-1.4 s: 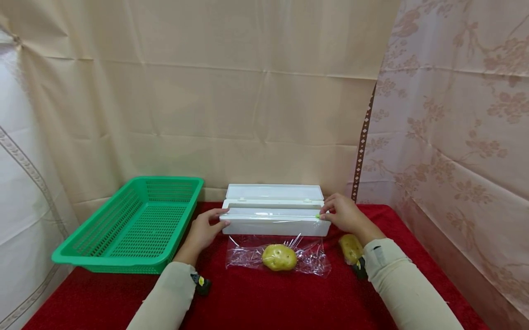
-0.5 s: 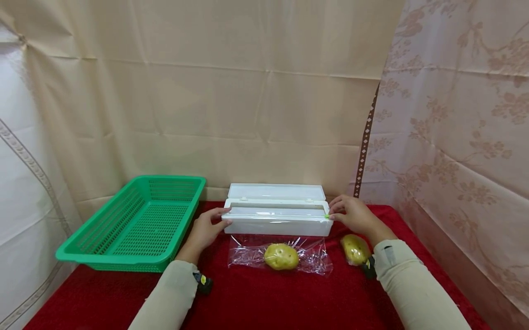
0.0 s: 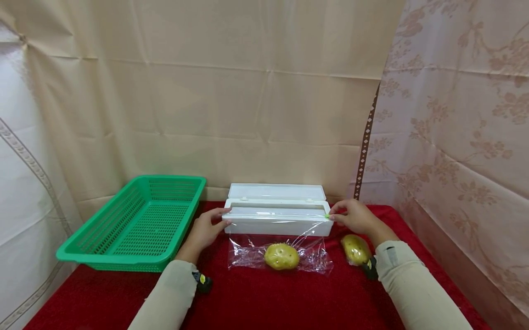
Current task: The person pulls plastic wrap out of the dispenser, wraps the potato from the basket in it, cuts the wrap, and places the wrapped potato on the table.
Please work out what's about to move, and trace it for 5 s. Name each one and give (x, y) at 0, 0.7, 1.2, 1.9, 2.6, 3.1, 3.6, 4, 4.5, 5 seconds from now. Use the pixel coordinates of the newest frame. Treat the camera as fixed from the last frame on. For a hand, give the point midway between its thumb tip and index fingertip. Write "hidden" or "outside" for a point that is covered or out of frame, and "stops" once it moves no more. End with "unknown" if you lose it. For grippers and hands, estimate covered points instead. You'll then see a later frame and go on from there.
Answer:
left hand: (231, 214) (231, 214) (231, 213) (230, 213) (229, 212) (228, 215) (228, 219) (226, 223) (223, 238) (225, 255)
right hand: (331, 218) (327, 214) (328, 215) (327, 215) (320, 220) (323, 220) (328, 229) (332, 238) (334, 256) (333, 268)

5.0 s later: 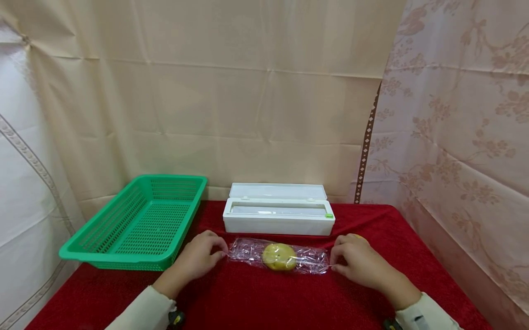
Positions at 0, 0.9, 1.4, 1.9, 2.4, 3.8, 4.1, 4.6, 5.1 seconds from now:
yellow potato: (279, 257) (279, 257) (279, 257) (279, 253) (279, 258) (280, 272) stops
clear plastic wrap sheet: (279, 256) (277, 252) (277, 251) (278, 253) (282, 264) (280, 276) stops
left hand: (226, 254) (225, 241) (271, 272) (276, 270) (271, 263) (273, 289) (274, 294) (276, 295) (275, 289)
right hand: (334, 268) (328, 252) (289, 237) (282, 241) (284, 250) (294, 281) (297, 300) (290, 307) (288, 299)

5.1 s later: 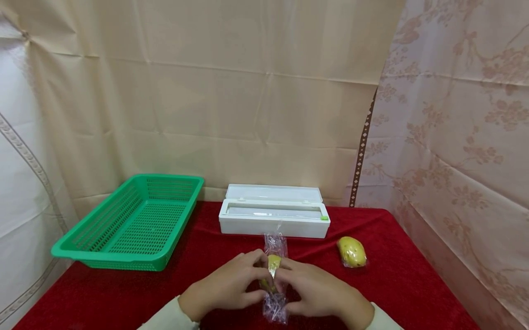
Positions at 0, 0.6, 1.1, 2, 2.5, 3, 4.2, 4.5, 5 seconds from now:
clear plastic wrap sheet: (274, 274) (275, 268) (274, 264) stops
left hand: (269, 290) (271, 291) (273, 283) (269, 269) (266, 260) (268, 268) stops
right hand: (282, 301) (280, 291) (282, 281) (280, 268) (282, 265) (278, 267) stops

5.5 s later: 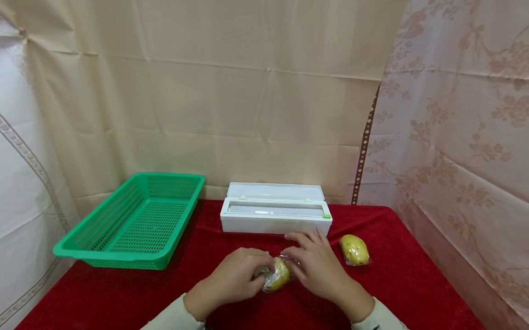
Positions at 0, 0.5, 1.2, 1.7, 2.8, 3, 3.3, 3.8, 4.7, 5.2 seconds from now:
clear plastic wrap sheet: (277, 272) (281, 279) (276, 287) (276, 284) (277, 275) stops
right hand: (284, 260) (290, 269) (293, 280) (283, 283) (278, 272) (278, 273) (278, 273) (278, 272) (280, 274) (278, 269)

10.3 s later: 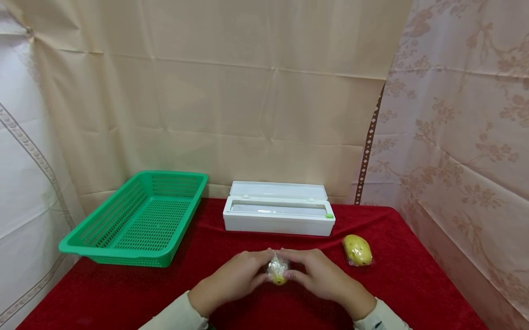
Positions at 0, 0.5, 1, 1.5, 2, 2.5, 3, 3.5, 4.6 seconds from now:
yellow potato: (278, 270) (281, 262) (282, 260) (281, 260) (283, 262) (281, 274) (281, 278) (296, 262) (379, 229)
clear plastic wrap sheet: (278, 269) (281, 261) (282, 259) (281, 260) (283, 262) (281, 274) (281, 278) (296, 262) (379, 229)
left hand: (276, 268) (278, 257) (278, 250) (274, 242) (280, 256) (278, 268) (279, 275) (286, 251) (346, 234)
right hand: (280, 264) (285, 255) (286, 244) (287, 243) (290, 247) (284, 265) (283, 268) (301, 250) (388, 221)

